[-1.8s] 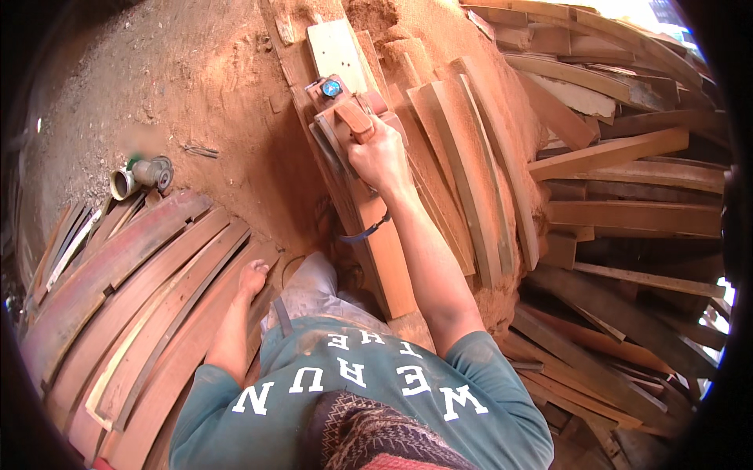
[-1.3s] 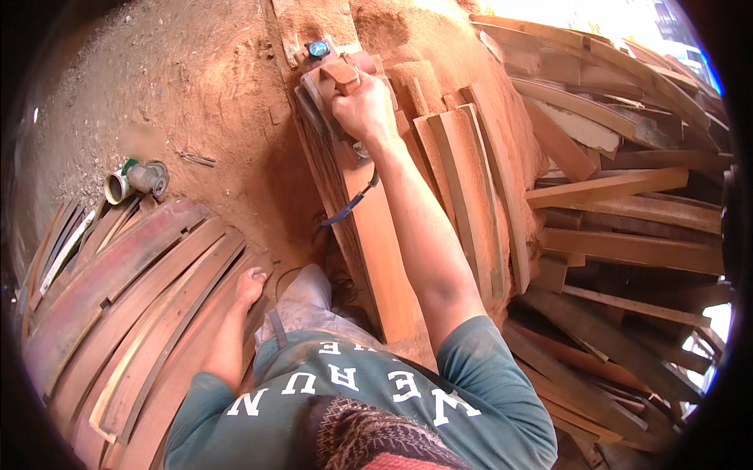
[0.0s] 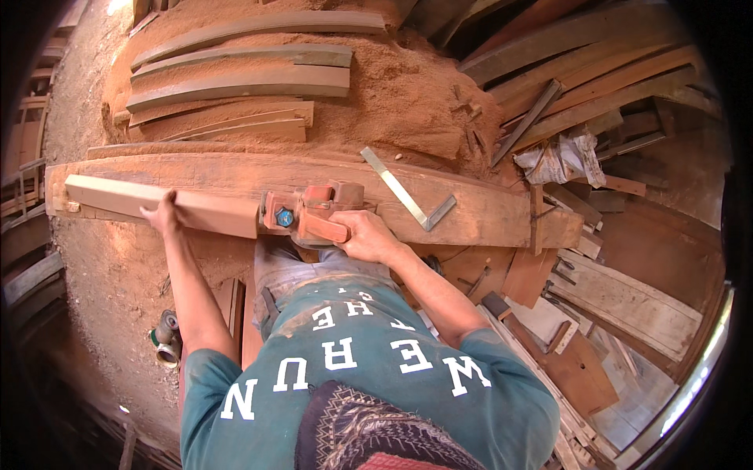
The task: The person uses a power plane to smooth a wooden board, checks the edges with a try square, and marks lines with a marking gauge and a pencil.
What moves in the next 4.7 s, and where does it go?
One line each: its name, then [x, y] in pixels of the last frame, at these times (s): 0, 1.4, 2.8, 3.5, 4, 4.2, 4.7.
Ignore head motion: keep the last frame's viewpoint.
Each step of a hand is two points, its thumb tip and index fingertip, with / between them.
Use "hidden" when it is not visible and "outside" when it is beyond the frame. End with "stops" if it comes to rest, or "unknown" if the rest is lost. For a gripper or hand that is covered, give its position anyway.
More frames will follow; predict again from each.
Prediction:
orange power planer with blue knob: [313, 216] [334, 209] stops
pale planed wooden board: [162, 203] [169, 224] [163, 203] [121, 225] [130, 205] [134, 204] [75, 282]
metal try square: [405, 197] [405, 197] [411, 180] [267, 149] [166, 223] [151, 239] [101, 213]
left hand: [171, 187]/[145, 204] [175, 215]/[169, 224] [197, 182]/[175, 201] [273, 220]/[270, 206] [199, 274]/[194, 266] [179, 283]/[178, 278] [117, 281]/[114, 276]
right hand: [339, 238]/[331, 228] [388, 171]/[387, 161] [441, 214]/[436, 204] [301, 198]/[304, 183] [249, 221]/[230, 182] [244, 207]/[247, 192] [148, 286]/[139, 271]

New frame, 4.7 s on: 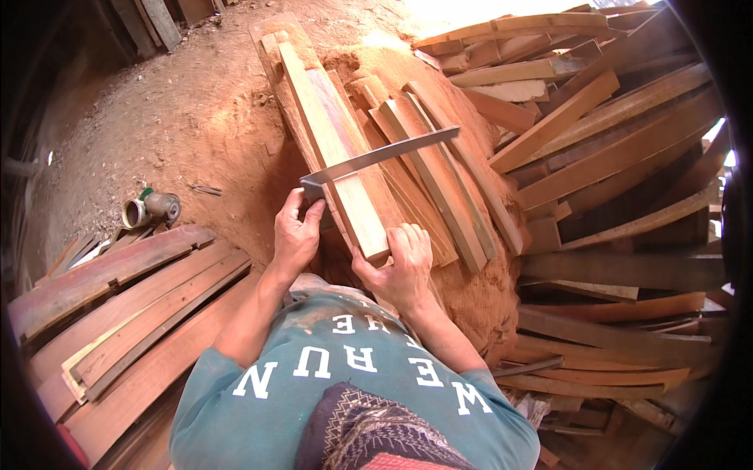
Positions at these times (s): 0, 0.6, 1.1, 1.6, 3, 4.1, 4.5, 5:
pale planed wooden board: [333, 159] [323, 124] [312, 72] [308, 58] [319, 153] [327, 145] [346, 170] [345, 173]
metal try square: [371, 159] [340, 87] [308, 47] [310, 47] [286, 231] [303, 225] [318, 257] [277, 243]
left hand: [322, 200]/[318, 191] [292, 128]/[290, 121] [281, 69]/[277, 71] [281, 69]/[276, 66] [300, 213]/[316, 203] [318, 213]/[323, 207] [335, 261]/[323, 255] [297, 241]/[286, 242]
right hand: [362, 251]/[386, 245] [356, 233]/[380, 209] [368, 235]/[409, 210] [365, 234]/[409, 203] [344, 245]/[351, 213] [346, 218]/[353, 189] [378, 275]/[389, 257] [510, 248]/[519, 231]

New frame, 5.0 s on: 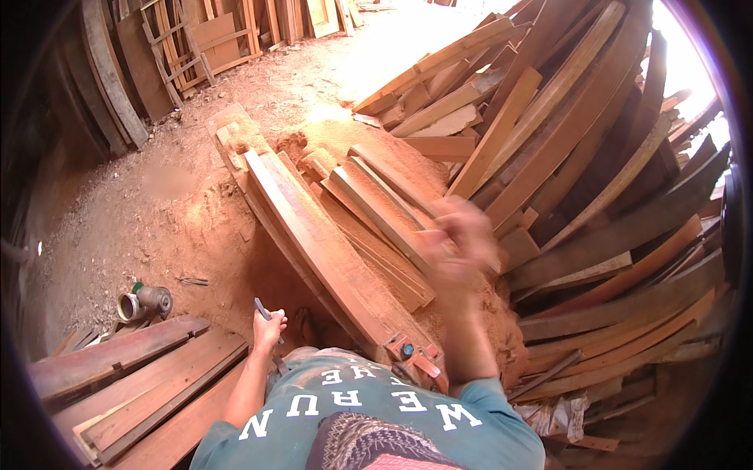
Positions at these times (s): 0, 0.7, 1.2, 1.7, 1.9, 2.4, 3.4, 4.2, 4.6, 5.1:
pale planed wooden board: [313, 247] [313, 247] [313, 247] [311, 232] [321, 238] [320, 230] [332, 251] stops
metal try square: [265, 313] [230, 338] [225, 357] [227, 343] [226, 338] [222, 300] [427, 279] [477, 432] [464, 433] [490, 435]
dark pencil: hidden [378, 237] [329, 258] [337, 264] [352, 252] [342, 268] hidden hidden hidden hidden
left hand: [283, 309]/[273, 311] [243, 335]/[237, 337] [238, 354]/[234, 358] [240, 341]/[237, 346] [236, 331]/[236, 338] [225, 295]/[229, 304] [423, 340]/[431, 323] [436, 419]/[448, 410] [432, 413]/[438, 401] [461, 412]/[461, 401]
right hand: [442, 257]/[451, 240] [345, 223]/[349, 219] [320, 250]/[319, 245] [327, 255]/[334, 247] [344, 249]/[347, 242] [336, 257]/[334, 249] unknown

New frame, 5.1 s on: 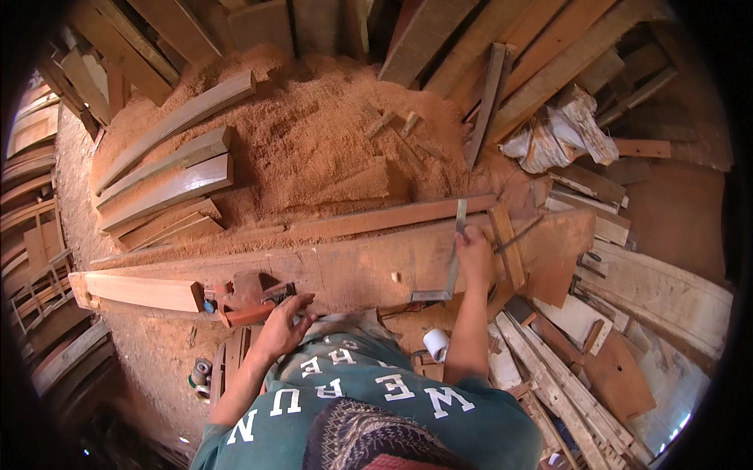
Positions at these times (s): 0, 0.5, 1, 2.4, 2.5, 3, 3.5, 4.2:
wooden marking gauge: [409, 125] [409, 125] [396, 128] [261, 168] [234, 182] [165, 286] [161, 292] [154, 364]
left hand: [314, 318]/[310, 298] [294, 331]/[283, 313] [296, 330]/[287, 309] [210, 354]/[203, 341] [210, 353]/[203, 340] [203, 356]/[195, 344] [190, 359]/[191, 346] [164, 379]/[161, 354]
right hand: [455, 233]/[463, 232] [407, 158]/[421, 139] [394, 143]/[401, 138] [272, 185]/[281, 174] [247, 198]/[250, 189] [179, 299]/[188, 293] [186, 295]/[181, 288] [172, 348]/[157, 351]

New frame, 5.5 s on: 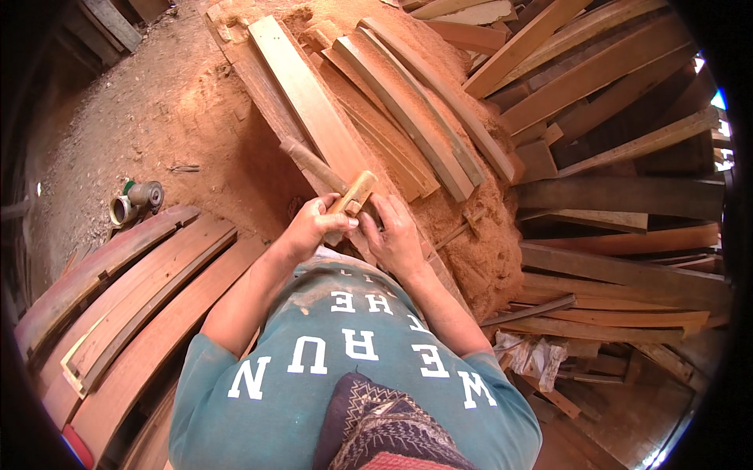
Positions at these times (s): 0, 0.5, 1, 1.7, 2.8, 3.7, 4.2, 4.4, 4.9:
metal try square: hidden hidden [505, 365] [481, 354] [562, 328] [535, 420] [529, 341] [508, 279] [534, 264]
wooden marking gauge: [352, 200] [335, 158] [364, 194] [384, 194] [382, 192] [337, 193] [348, 159] [357, 149] [372, 148]
left hand: [351, 221]/[353, 208] [294, 186]/[288, 177] [364, 193]/[387, 189] [381, 214]/[377, 200] [400, 226]/[378, 156] [359, 228]/[331, 162] [356, 180]/[344, 129] [342, 164]/[359, 141] [353, 165]/[382, 147]
right hand: [366, 217]/[368, 193] [350, 191]/[349, 167] [375, 231]/[391, 218] [455, 359]/[457, 366] [509, 288]/[530, 269] [471, 262]/[483, 239] [470, 238]/[482, 215] [475, 241]/[485, 223] [494, 250]/[506, 235]

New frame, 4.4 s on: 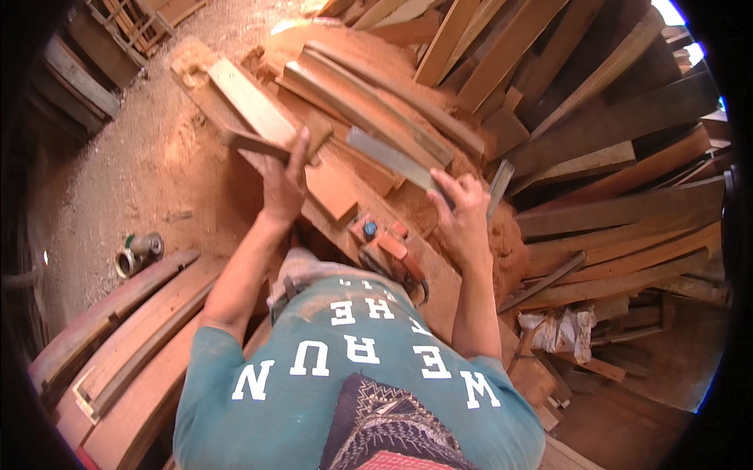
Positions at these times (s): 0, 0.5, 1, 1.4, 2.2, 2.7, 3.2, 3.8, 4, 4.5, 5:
metal try square: [412, 172] [463, 171] [451, 172] [410, 137] [424, 134] [440, 150] [395, 139] [390, 132] [412, 133] [397, 140] [388, 127]
wooden marking gauge: [306, 143] [327, 146] [303, 129] [302, 137] [309, 153] [315, 147] [296, 147] [297, 133] [311, 142] [305, 144] [294, 135]
left hand: [298, 161]/[304, 134] [315, 165]/[334, 142] [313, 142]/[295, 110] [321, 160]/[299, 124] [297, 172]/[311, 144] [319, 164]/[311, 130] [317, 169]/[293, 131] [315, 149]/[288, 108] [297, 160]/[312, 133] [323, 164]/[302, 127] [315, 157]/[292, 119]
right hand: [433, 197]/[436, 175] [460, 205]/[468, 188] [456, 212]/[464, 194] [434, 195]/[426, 164] [451, 180]/[453, 155] [454, 197]/[456, 171] [426, 197]/[415, 164] [429, 182]/[424, 153] [448, 180]/[449, 154] [434, 196]/[423, 165] [426, 187]/[414, 157]

